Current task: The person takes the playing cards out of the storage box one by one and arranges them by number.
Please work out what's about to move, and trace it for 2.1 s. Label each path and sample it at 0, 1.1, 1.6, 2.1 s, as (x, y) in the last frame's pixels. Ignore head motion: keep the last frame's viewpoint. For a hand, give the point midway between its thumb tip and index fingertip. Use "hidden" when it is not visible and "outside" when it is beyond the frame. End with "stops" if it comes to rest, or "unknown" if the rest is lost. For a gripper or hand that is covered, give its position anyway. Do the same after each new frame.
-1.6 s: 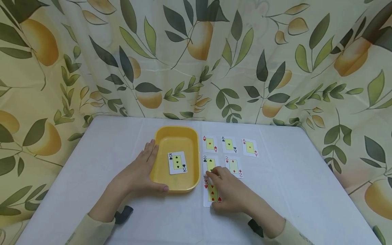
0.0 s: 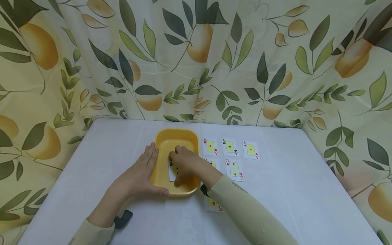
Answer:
three of spades playing card: (175, 169) (187, 164) (211, 174) (227, 186)
right hand: (179, 171) (189, 165) (211, 175) (226, 186)

